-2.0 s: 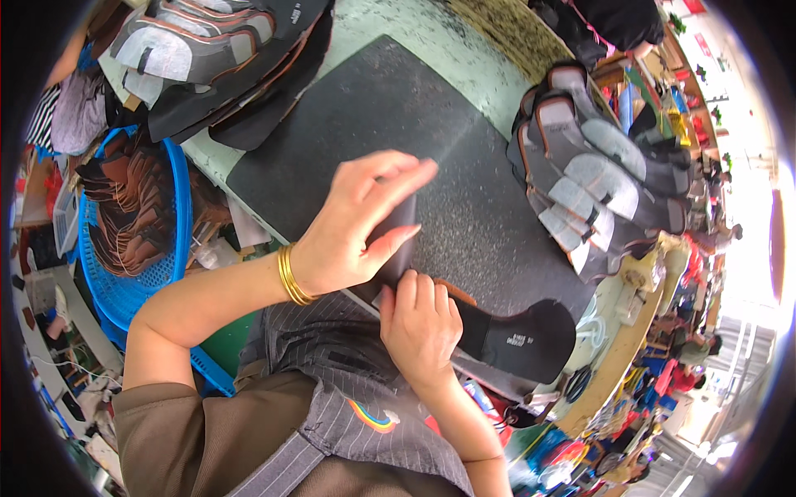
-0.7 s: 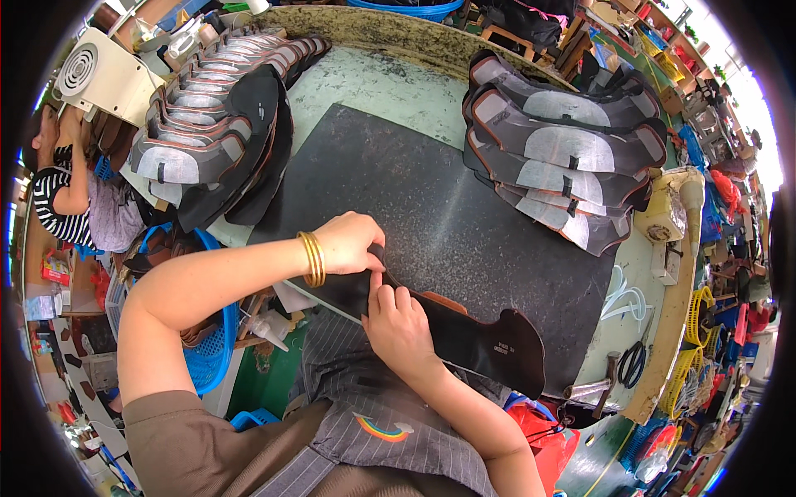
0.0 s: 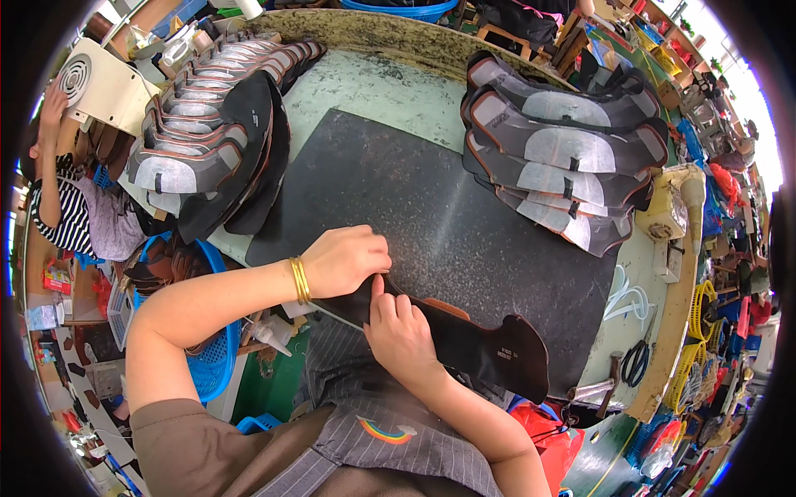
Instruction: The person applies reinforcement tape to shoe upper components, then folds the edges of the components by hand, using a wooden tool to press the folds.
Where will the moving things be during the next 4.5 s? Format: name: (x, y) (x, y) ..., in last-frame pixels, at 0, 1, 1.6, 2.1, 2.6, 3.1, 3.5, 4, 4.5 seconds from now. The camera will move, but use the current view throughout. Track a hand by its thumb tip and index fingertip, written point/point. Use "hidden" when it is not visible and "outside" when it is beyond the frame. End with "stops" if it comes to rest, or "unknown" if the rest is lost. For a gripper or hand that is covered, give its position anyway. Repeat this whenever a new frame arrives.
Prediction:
black and grey shoe upper: (435, 326) (427, 322) (349, 237) (246, 128) (261, 134) stops
black and grey shoe upper: (570, 149) (570, 149) (570, 149) (570, 149) (570, 149) (572, 148) (574, 145) (475, 344) (475, 344)
pale blue reinforcement tape strip: hidden hidden hidden hidden hidden (652, 336) (593, 284) (619, 301) (608, 273)
pale blue reinforcement tape strip: hidden hidden hidden hidden hidden (656, 329) (597, 273) (622, 295) (667, 364)
left hand: (373, 277)/(372, 273) (399, 363)/(405, 304) (349, 261)/(361, 242) (299, 165)/(256, 139) (369, 138)/(369, 102) (557, 176)/(562, 129) (560, 170)/(555, 118) (495, 341)/(525, 287) (588, 298)/(607, 265)
right hand: (370, 324)/(379, 279) (418, 351)/(409, 330) (437, 280)/(436, 262) (484, 316)/(491, 305) (606, 298)/(606, 298) (672, 324)/(672, 318) (621, 282)/(622, 284) (653, 300)/(654, 303) (685, 386)/(691, 377)

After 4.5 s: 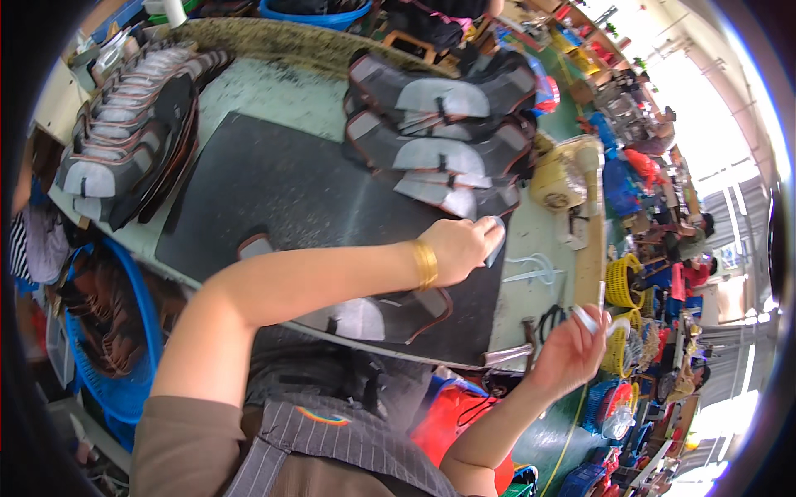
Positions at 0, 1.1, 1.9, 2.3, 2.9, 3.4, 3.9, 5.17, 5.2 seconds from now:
black and grey shoe upper: (361, 317) (356, 318) (331, 327) (362, 334) (351, 331) (342, 335) (338, 337) (337, 287) (340, 288)
pale blue reinforcement tape strip: (495, 239) (327, 335) (352, 315) (366, 318) (361, 317) (359, 317) (354, 317) (341, 284) (341, 285)
pale blue reinforcement tape strip: (587, 321) (492, 220) stops
left hand: (479, 265)/(493, 231) (294, 335)/(292, 311) (326, 364)/(313, 311) (352, 385)/(358, 328) (398, 382)/(390, 327) (404, 377)/(397, 318) (403, 375)/(398, 336) (335, 329)/(345, 312) (335, 333)/(346, 313)
right hand: (605, 330)/(610, 321) (306, 309)/(310, 305) (347, 317)/(354, 311) (399, 329)/(405, 320) (414, 325)/(423, 315) (432, 303)/(434, 297) (428, 301)/(429, 293) (375, 310)/(370, 288) (376, 310)/(370, 288)

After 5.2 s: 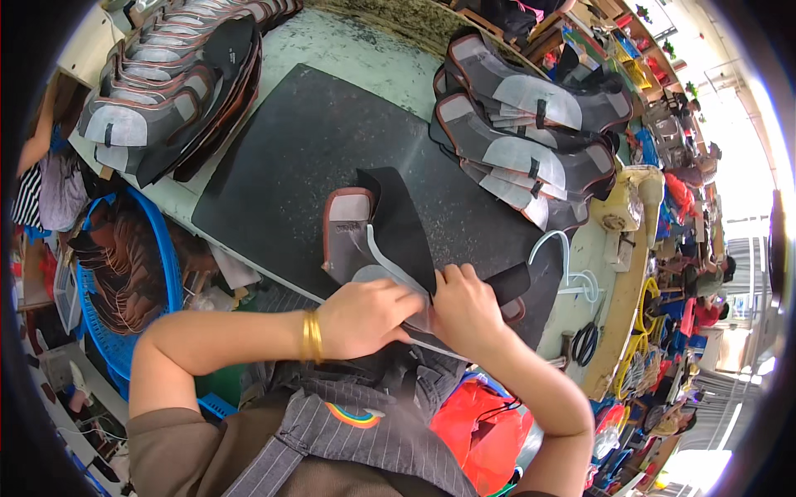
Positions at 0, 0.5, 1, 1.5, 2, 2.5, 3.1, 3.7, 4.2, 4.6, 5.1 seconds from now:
black and grey shoe upper: (408, 283) (412, 307) (401, 310) (404, 305) (401, 306) (395, 302) (398, 320) (410, 322) (391, 323) (388, 314) (394, 310)
pale blue reinforcement tape strip: (408, 280) hidden hidden hidden hidden (461, 308) hidden hidden hidden hidden hidden
left hand: (398, 333)/(413, 313) (378, 300)/(382, 287) (374, 313)/(386, 294) (375, 332)/(385, 319) (430, 358)/(441, 334) (456, 300)/(443, 298) (447, 348)/(459, 324) (453, 351)/(467, 325) (448, 361)/(473, 320) (454, 355)/(490, 315) (431, 356)/(447, 338)
right hand: (437, 309)/(437, 285) (431, 324)/(438, 293) (413, 345)/(413, 314) (413, 352)/(404, 327) (492, 339)/(515, 307) (458, 334)/(468, 311) (485, 306)/(482, 304) (478, 307)/(482, 306) (490, 303)/(498, 306) (497, 292)/(507, 303) (457, 363)/(459, 322)

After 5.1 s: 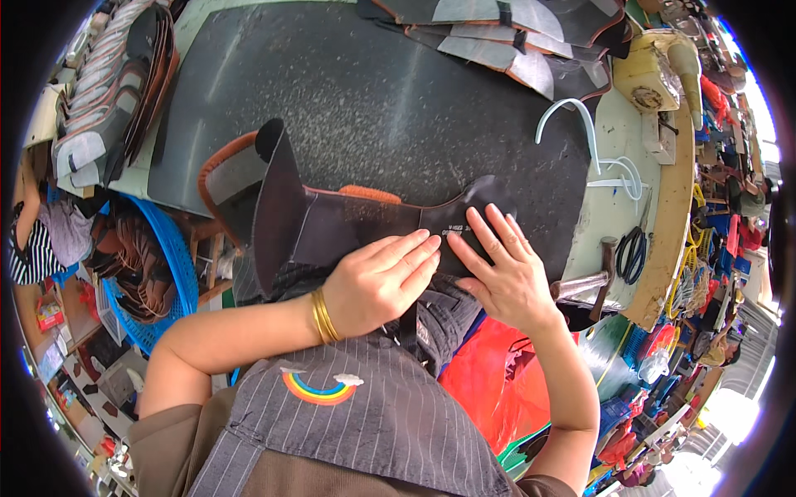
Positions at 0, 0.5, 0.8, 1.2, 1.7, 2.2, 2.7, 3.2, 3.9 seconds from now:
black and grey shoe upper: (363, 229) (385, 224) (402, 229) (400, 239) (396, 243) (382, 233) (387, 242) (400, 238) (366, 222)
left hand: (415, 280)/(432, 255) (353, 290)/(357, 274) (276, 204)/(288, 184) (307, 178)/(298, 154) (309, 140)/(289, 164) (304, 168)/(294, 156) (289, 172)/(291, 163) (294, 141)/(292, 111) (332, 259)/(340, 236)
right hand: (458, 287)/(452, 234) (330, 288)/(341, 220) (299, 259)/(321, 203) (321, 228)/(315, 200) (301, 234)/(303, 176) (293, 235)/(299, 175) (296, 240)/(300, 178) (298, 236)/(281, 174) (369, 270)/(348, 245)

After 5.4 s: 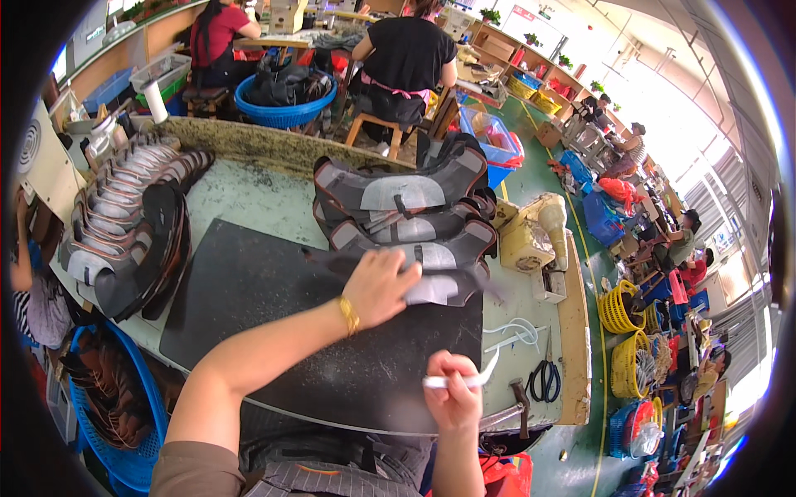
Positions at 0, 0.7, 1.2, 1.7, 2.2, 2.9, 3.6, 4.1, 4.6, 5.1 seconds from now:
black and grey shoe upper: (410, 258) (357, 394) (352, 388) (322, 397) (351, 402) (345, 400) (343, 401) (348, 404) (342, 408) (336, 408)
pale blue reinforcement tape strip: (470, 380) (326, 400) (318, 395) (327, 375) (347, 378) (352, 375) (344, 379) (352, 382) (349, 386) (344, 385)
left hand: (402, 303)/(416, 270) (298, 411)/(296, 394) (298, 409)/(297, 385) (313, 426)/(306, 386) (352, 452)/(351, 399) (366, 457)/(366, 413) (383, 446)/(374, 399) (400, 446)/(386, 385) (405, 435)/(386, 394) (405, 434)/(392, 401)
right hand: (454, 380)/(447, 362) (310, 387)/(316, 383) (314, 387)/(320, 384) (342, 392)/(347, 388) (388, 395)/(390, 387) (379, 389)/(382, 379) (387, 392)/(393, 381) (403, 379)/(407, 374) (411, 369)/(412, 364) (411, 365)/(413, 361)

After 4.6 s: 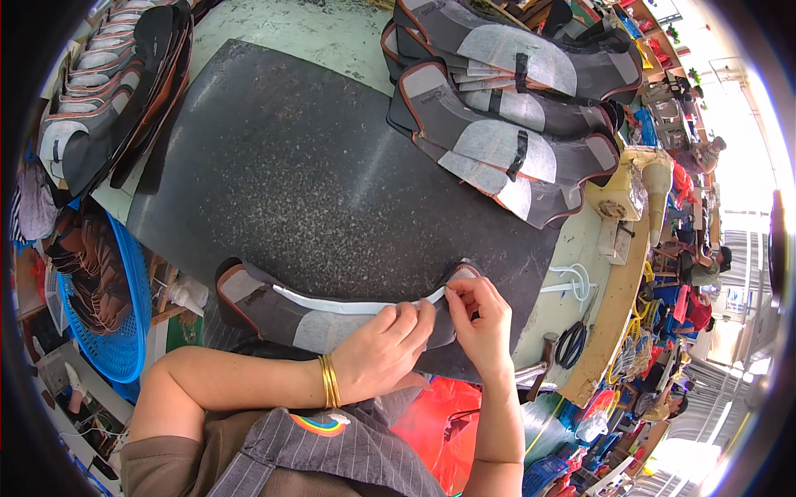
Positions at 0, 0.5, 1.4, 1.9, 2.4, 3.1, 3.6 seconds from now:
black and grey shoe upper: (348, 329) (341, 329) (349, 305) (355, 276) (347, 304) (338, 296) (366, 308)
pale blue reinforcement tape strip: (367, 308) (360, 308) (373, 289) (312, 231) hidden hidden hidden
left hand: (416, 375)/(408, 319) (416, 374)/(414, 329) (329, 349)/(354, 357) (344, 324)/(365, 290) (306, 296)/(321, 274) (303, 325)/(324, 315) (360, 353)/(363, 326)
right hand: (449, 293)/(452, 288) (449, 288)/(453, 284) (455, 240)/(395, 229) (385, 315)/(380, 291) (375, 328)/(374, 284) (353, 331)/(346, 310) (393, 348)/(394, 324)

